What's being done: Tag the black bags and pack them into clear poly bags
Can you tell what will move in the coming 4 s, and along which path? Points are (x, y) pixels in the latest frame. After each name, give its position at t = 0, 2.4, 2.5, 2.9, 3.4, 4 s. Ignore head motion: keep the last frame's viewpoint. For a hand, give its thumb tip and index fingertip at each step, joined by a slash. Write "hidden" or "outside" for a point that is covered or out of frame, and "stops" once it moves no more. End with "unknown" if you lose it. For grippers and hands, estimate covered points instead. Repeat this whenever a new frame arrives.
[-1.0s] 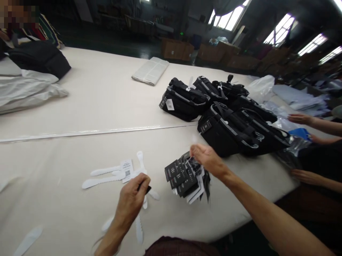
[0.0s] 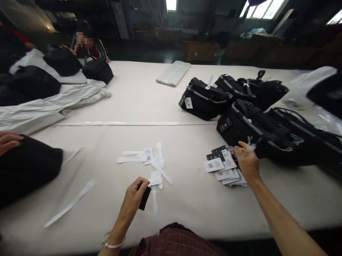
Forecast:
bunch of black and white hang tags: (227, 167) (237, 161) stops
single black hang tag: (144, 198) (184, 196) (187, 194) hidden hidden hidden
black bag with grey trim: (27, 171) (27, 171) (27, 171) (27, 171) (197, 136) (188, 128)
right hand: (236, 146)/(240, 142) (190, 169)/(187, 171) (197, 166)/(193, 169) (227, 167)/(221, 167) (214, 152)/(211, 153) (201, 137)/(200, 139)

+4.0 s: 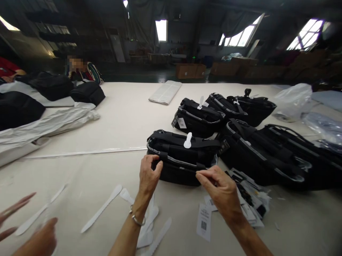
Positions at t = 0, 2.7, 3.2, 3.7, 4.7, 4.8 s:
black bag with grey trim: (183, 159) (157, 152) (160, 152) (180, 156) (186, 160) (187, 160)
left hand: (160, 161)/(159, 159) (155, 166)/(153, 168) (148, 166)/(148, 167) (156, 164)/(158, 164) (165, 173)/(168, 174) (165, 174)/(168, 176)

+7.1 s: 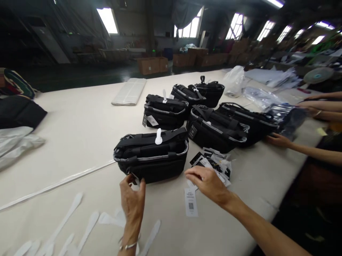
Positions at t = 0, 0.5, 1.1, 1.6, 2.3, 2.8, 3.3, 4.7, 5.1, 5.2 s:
bunch of black and white hang tags: (213, 166) (213, 166) (213, 166) (212, 171) (219, 173) (222, 204) (240, 197) (297, 182) (322, 223) (295, 190)
single black hang tag: (134, 179) (144, 158) (153, 139) (153, 139) (153, 139) (153, 139) (153, 139) hidden hidden hidden
black bag with grey trim: (152, 156) (151, 157) (174, 134) (178, 135) stops
white QR code tag: (191, 203) (191, 203) (191, 203) (192, 199) (194, 212) (234, 215) (245, 232) hidden hidden hidden
left hand: (142, 177)/(132, 174) (146, 183)/(142, 181) (170, 144)/(163, 142) (192, 199)/(190, 187) (195, 189)/(195, 191) (223, 192)/(225, 191) (246, 210)/(234, 198) unknown
right hand: (188, 175)/(185, 175) (175, 149)/(172, 133) (243, 151)/(239, 149) (217, 162)/(212, 159) (222, 161)/(220, 159) (231, 188)/(227, 187) (256, 190)/(253, 187) (330, 200)/(311, 197) outside/(321, 213) outside/(322, 207)

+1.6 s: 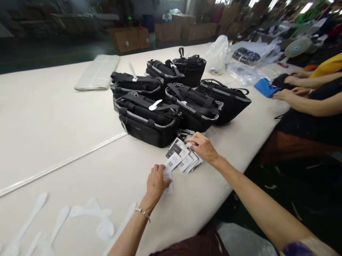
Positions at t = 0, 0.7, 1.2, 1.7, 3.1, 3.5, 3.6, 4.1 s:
bunch of black and white hang tags: (184, 153) (189, 154) (189, 182) (206, 173) (250, 154) (263, 186) (247, 162) (306, 195)
white QR code tag: (168, 180) (162, 194) (200, 189) (208, 201) hidden hidden hidden hidden
left hand: (167, 180)/(166, 170) (161, 173)/(166, 174) (191, 171)/(194, 170) (210, 184)/(202, 175) unknown
right hand: (189, 144)/(185, 141) (189, 142)/(190, 141) (193, 169)/(192, 167) (218, 166)/(218, 163) (276, 167)/(262, 166) (286, 172)/(268, 178) (293, 169)/(269, 174) (336, 177)/(313, 174)

